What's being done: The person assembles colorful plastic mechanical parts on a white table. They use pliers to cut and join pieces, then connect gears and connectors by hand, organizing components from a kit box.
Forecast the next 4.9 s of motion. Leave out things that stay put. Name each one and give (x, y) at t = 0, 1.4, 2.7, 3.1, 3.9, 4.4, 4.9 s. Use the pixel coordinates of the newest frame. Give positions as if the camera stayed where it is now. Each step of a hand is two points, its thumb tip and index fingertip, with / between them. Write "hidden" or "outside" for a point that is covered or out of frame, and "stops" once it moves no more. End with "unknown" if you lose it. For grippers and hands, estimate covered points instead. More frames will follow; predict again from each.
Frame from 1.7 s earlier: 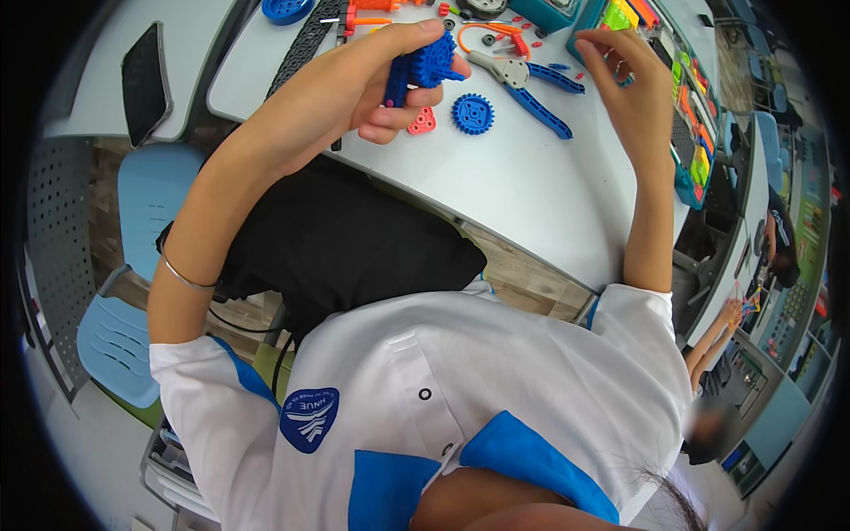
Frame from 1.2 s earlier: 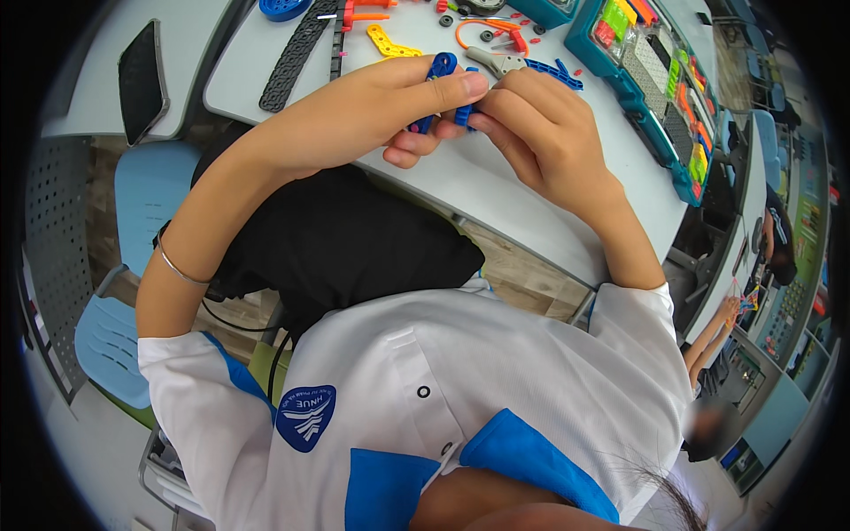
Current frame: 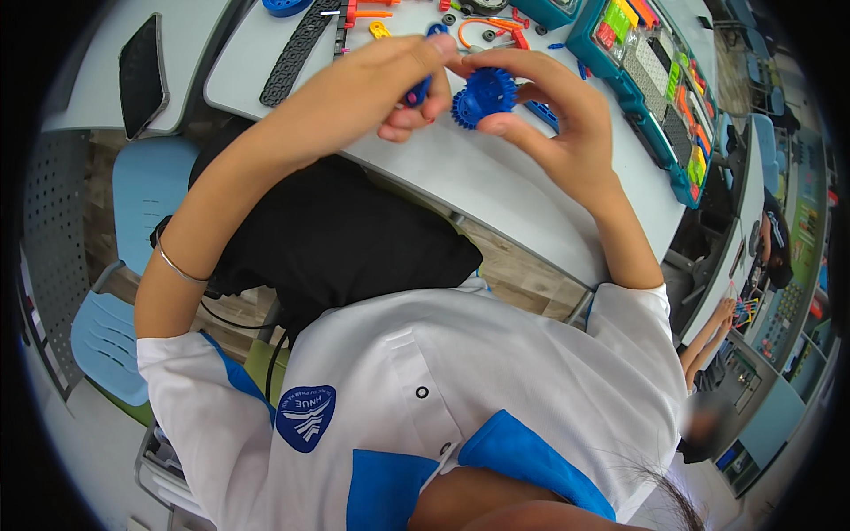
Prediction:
short blue beam with holes: (425, 69) (328, 82) (361, 64) (473, 57) (494, 113) (478, 114) (502, 117)
blue gear: (490, 92) (425, 27) (409, 36) stops
blue gear: (467, 110) (417, 34) hidden hidden hidden hidden hidden
white axle rod: hidden hidden hidden (475, 51) (495, 108) (543, 129) (489, 19)
left hand: (462, 45)/(442, 98) (351, 107)/(307, 87) (379, 88)/(340, 74) (455, 74)/(461, 105) (478, 123)/(475, 154) (471, 121)/(464, 152) (479, 122)/(479, 152)
right hand: (471, 127)/(482, 64) (428, 54)/outside (424, 81)/(415, 49) (484, 73)/(476, 63) (509, 122)/(491, 106) (509, 113)/(500, 104) (487, 22)/(476, 7)

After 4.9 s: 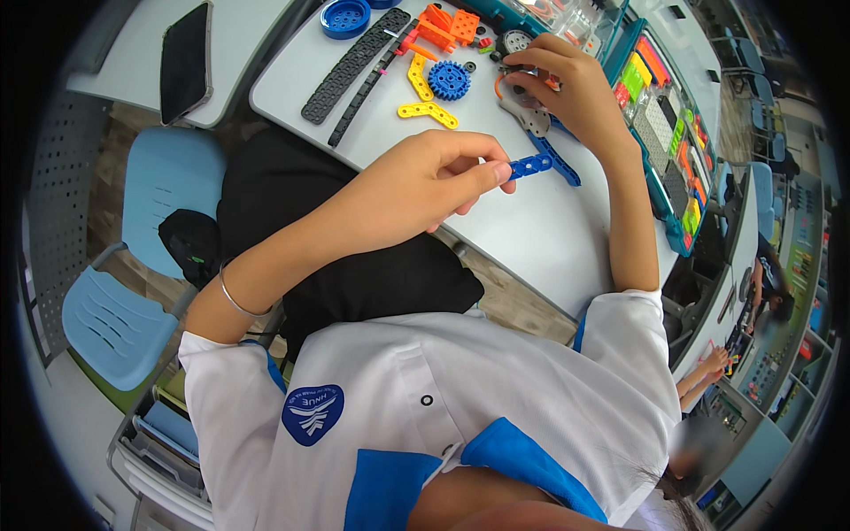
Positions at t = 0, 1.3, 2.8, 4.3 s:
short blue beam with holes: (526, 167) outside (514, 11) (529, 65)
grey pliers with blue handles: (534, 121) (534, 121) (502, 142) (556, 137)
blue wheel hub: (345, 17) outside outside outside
left hand: (506, 170)/(501, 196) outside (492, 18)/(522, 43) (504, 84)/(510, 92)
right hand: (517, 73)/(510, 57) (370, 1)/outside (507, 184)/(527, 134) (547, 181)/(582, 131)

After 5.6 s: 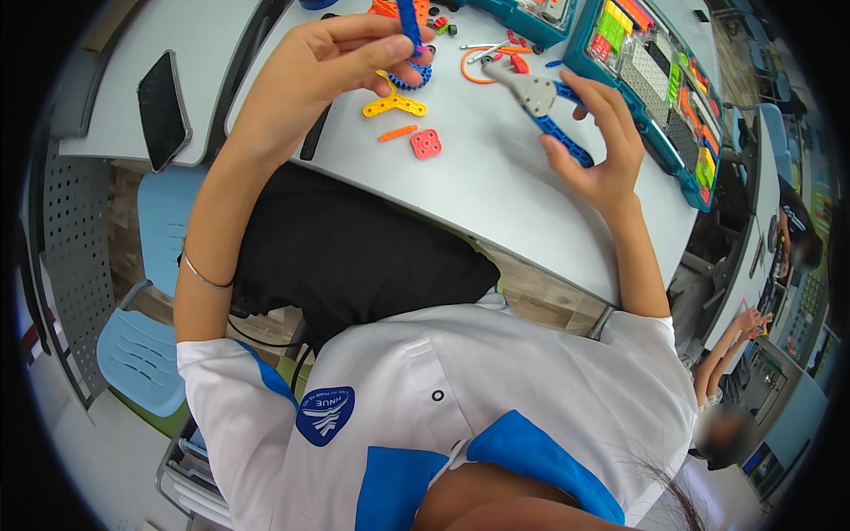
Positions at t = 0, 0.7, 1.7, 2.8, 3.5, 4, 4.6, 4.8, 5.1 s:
short blue beam with holes: (409, 21) (455, 61) (432, 34) (431, 44) (495, 98) (489, 95) (479, 81) (476, 76) (471, 69)
grey pliers with blue handles: (534, 93) (502, 121) (501, 124) (513, 100) (502, 94) (494, 90) stops
small pink rivet: (418, 50) hidden hidden (427, 76) (405, 200) (393, 284) hidden hidden hidden
left hand: (395, 45)/(413, 41) (442, 96)/(448, 96) (415, 62)/(434, 62) (413, 63)/(420, 62) (468, 121)/(467, 116) (470, 114)/(465, 115) (452, 84)/(444, 83) (455, 90)/(448, 90) (456, 95)/(447, 90)
right hand: (542, 136)/(564, 78) (517, 158)/(536, 96) (521, 166)/(511, 113) (518, 147)/(532, 92) (486, 115)/(482, 103) (489, 99)/(485, 83) (436, 320)/(421, 311) (403, 344)/(380, 335) (419, 325)/(385, 321)

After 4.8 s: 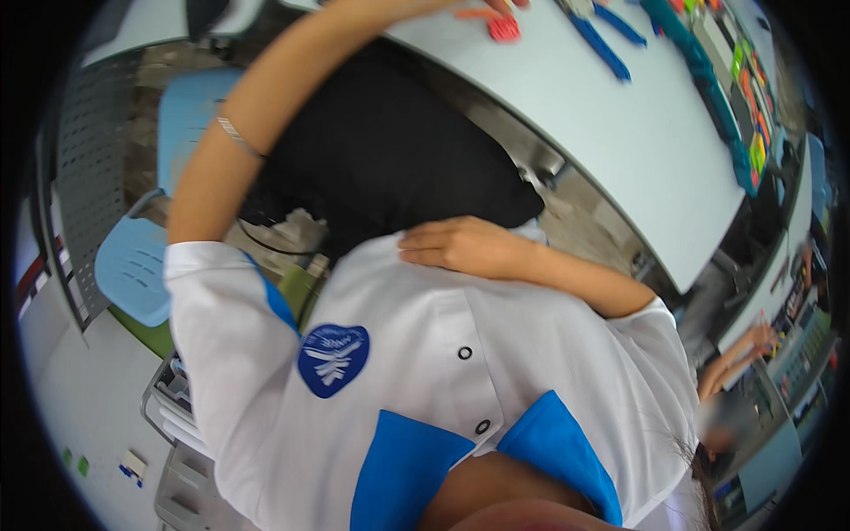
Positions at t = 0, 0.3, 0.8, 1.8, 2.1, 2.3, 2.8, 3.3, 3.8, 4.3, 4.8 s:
grey pliers with blue handles: (580, 8) (580, 8) (580, 8) (580, 8) (580, 8) (580, 8) (580, 8) (581, 13) (606, 1) (580, 1) (575, 4)
right hand: (433, 259)/(409, 246) (453, 243)/(416, 233) (491, 227)/(472, 222) (628, 11)/outside (617, 5)/outside (605, 7)/outside (543, 32)/(543, 11) (601, 62)/(608, 11) (607, 33)/outside (589, 35)/outside (578, 33)/outside

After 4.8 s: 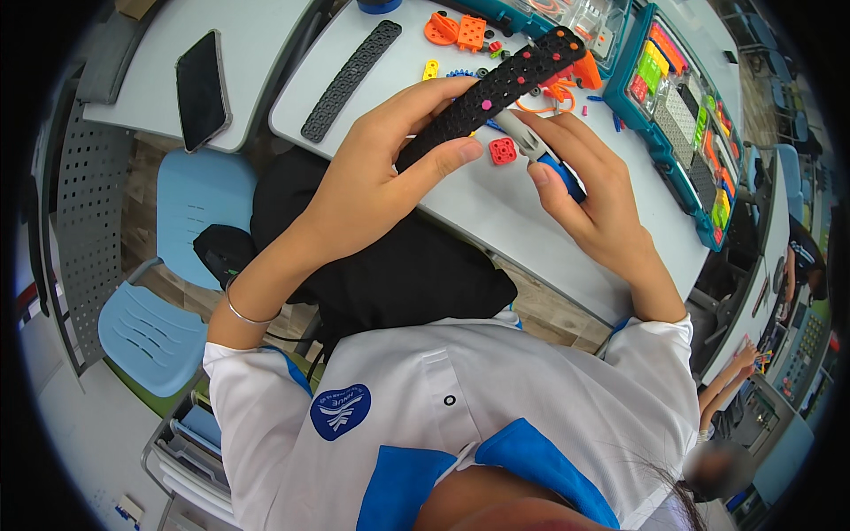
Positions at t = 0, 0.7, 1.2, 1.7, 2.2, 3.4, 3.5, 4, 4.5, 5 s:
grey pliers with blue handles: (530, 141) (524, 152) (508, 170) (557, 116) (536, 126) (525, 160) (525, 161) (579, 108) (577, 135) (583, 132)
long black perforated plate: (487, 98) (469, 91) (492, 134) (447, 60) (470, 89) (474, 115) (474, 116) (392, 61) (427, 86) (437, 93)
orange axle pin: hidden hidden hidden hidden hidden (529, 125) (528, 124) (459, 41) (482, 83) (485, 94)
orange block assembly: (584, 69) (525, 29) (541, 80) (532, 52) (521, 22) (563, 104) (562, 104) (502, 28) (510, 61) (513, 75)
red square connector block: hidden hidden hidden hidden (507, 45) (522, 96) (522, 96) (432, 27) (469, 58) (476, 71)
left hand: (471, 149)/(472, 87) (452, 117)/(460, 103) (471, 163)/(485, 134) (431, 81)/(439, 52) (466, 115)/(474, 76) (460, 139)/(492, 90) (462, 136)/(490, 89) (396, 68)/(393, 34) (432, 100)/(439, 66) (440, 110)/(446, 76)
right hand: (531, 173)/(521, 122) (510, 178)/(511, 127) (509, 180)/(507, 141) (552, 132)/(565, 104) (506, 152)/(529, 127) (522, 209)/(483, 165) (518, 195)/(484, 172) (564, 138)/(572, 104) (578, 158)/(554, 111) (592, 156)/(553, 105)

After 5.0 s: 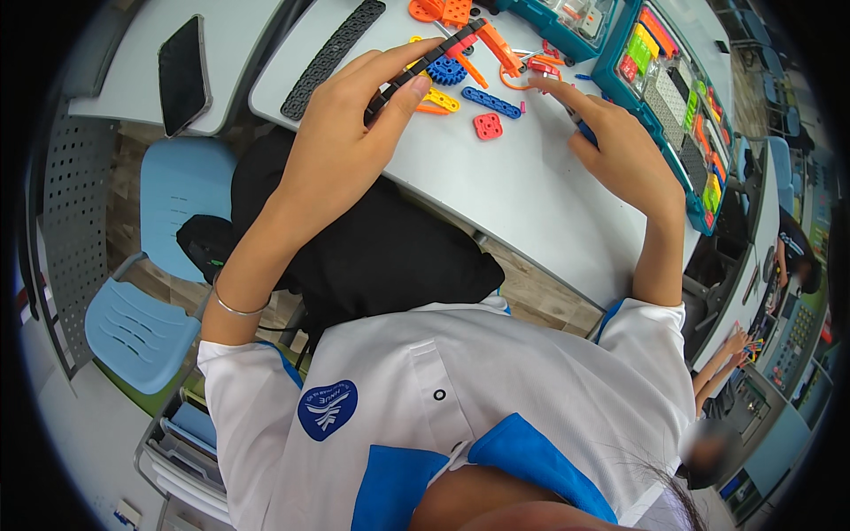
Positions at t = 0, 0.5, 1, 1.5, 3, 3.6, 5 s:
grey pliers with blue handles: (571, 110) (566, 109) (563, 126) (581, 97) (562, 128) (548, 140) (510, 172)
long black perforated plate: (420, 66) (458, 84) (364, 13) (456, 80) (442, 93) (458, 143) (441, 162)
orange axle pin: (470, 69) (502, 98) (496, 122) hidden hidden hidden hidden
orange block assembly: (499, 48) (536, 76) (527, 79) (519, 83) (550, 92) stops
red square connector block: (461, 45) (495, 72) (485, 77) (476, 82) hidden (491, 119) (474, 161)
left hand: (423, 83)/(430, 50) (462, 109)/(456, 74) (347, 18)/(371, 61) (457, 99)/(442, 115) (463, 114)/(463, 82) (477, 172)/(489, 118) (452, 173)/(461, 145)
right hand: (580, 135)/(541, 83) (520, 105)/(512, 132) (523, 129)/(529, 145) (540, 97)/(522, 84) (516, 132)/(515, 121) (508, 147)/(502, 170) (478, 177)/(479, 140)

